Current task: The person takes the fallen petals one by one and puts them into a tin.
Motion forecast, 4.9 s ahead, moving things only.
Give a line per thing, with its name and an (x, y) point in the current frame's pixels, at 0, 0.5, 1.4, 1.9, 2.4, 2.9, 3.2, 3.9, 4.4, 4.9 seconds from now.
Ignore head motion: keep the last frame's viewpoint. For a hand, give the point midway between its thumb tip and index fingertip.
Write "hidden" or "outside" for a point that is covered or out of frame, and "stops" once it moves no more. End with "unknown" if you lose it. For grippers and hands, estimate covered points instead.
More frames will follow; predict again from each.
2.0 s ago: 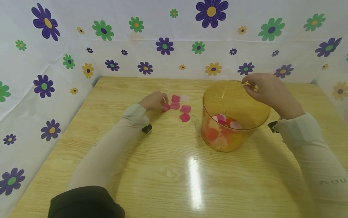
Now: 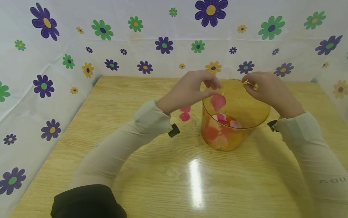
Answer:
pink petal: hidden hidden (159, 108) (160, 105) (187, 88) (217, 91) hidden hidden hidden hidden
pink petal: (171, 100) (171, 100) (171, 100) (171, 100) (171, 100) (171, 100) (171, 100) (171, 100) (170, 99) (165, 97)
left hand: (209, 92) (187, 91) (155, 107) (156, 105) (182, 92) (210, 94) (212, 89) (167, 96) (166, 102) (163, 100)

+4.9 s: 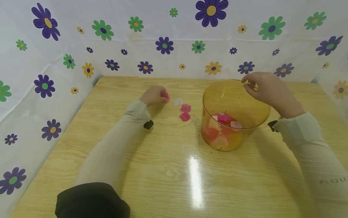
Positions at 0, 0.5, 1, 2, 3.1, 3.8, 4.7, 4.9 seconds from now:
pink petal: (165, 97) (170, 82) (213, 91) hidden hidden hidden hidden hidden
deep pink petal: (185, 117) (185, 117) (185, 117) (185, 117) (187, 115) (195, 88) (223, 117) (223, 117)
left hand: (163, 100) (169, 87) (208, 96) (181, 111) (182, 116) (191, 94) (198, 90) (187, 92)

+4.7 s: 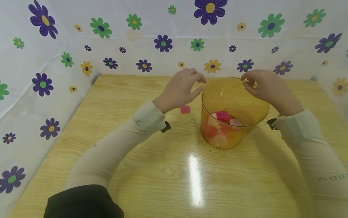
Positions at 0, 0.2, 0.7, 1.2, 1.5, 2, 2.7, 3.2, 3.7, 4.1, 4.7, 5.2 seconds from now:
pink petal: (185, 110) (185, 110) (186, 109) (186, 108) (188, 98) (212, 90) hidden hidden hidden hidden hidden hidden
white petal: (177, 99) (177, 99) (177, 99) (177, 99) (177, 99) (177, 99) (177, 99) (178, 99) (178, 98) (187, 75) hidden hidden
left hand: (197, 89) (186, 91) (181, 108) (181, 109) (183, 99) (206, 87) (180, 87) (173, 99) (173, 98) (184, 83) (211, 87) (197, 94)
right hand: (233, 86) (233, 86) (233, 86) (233, 86) (233, 86) (233, 86) (233, 86) (233, 86) (233, 86) (233, 86) (233, 86) (243, 82)

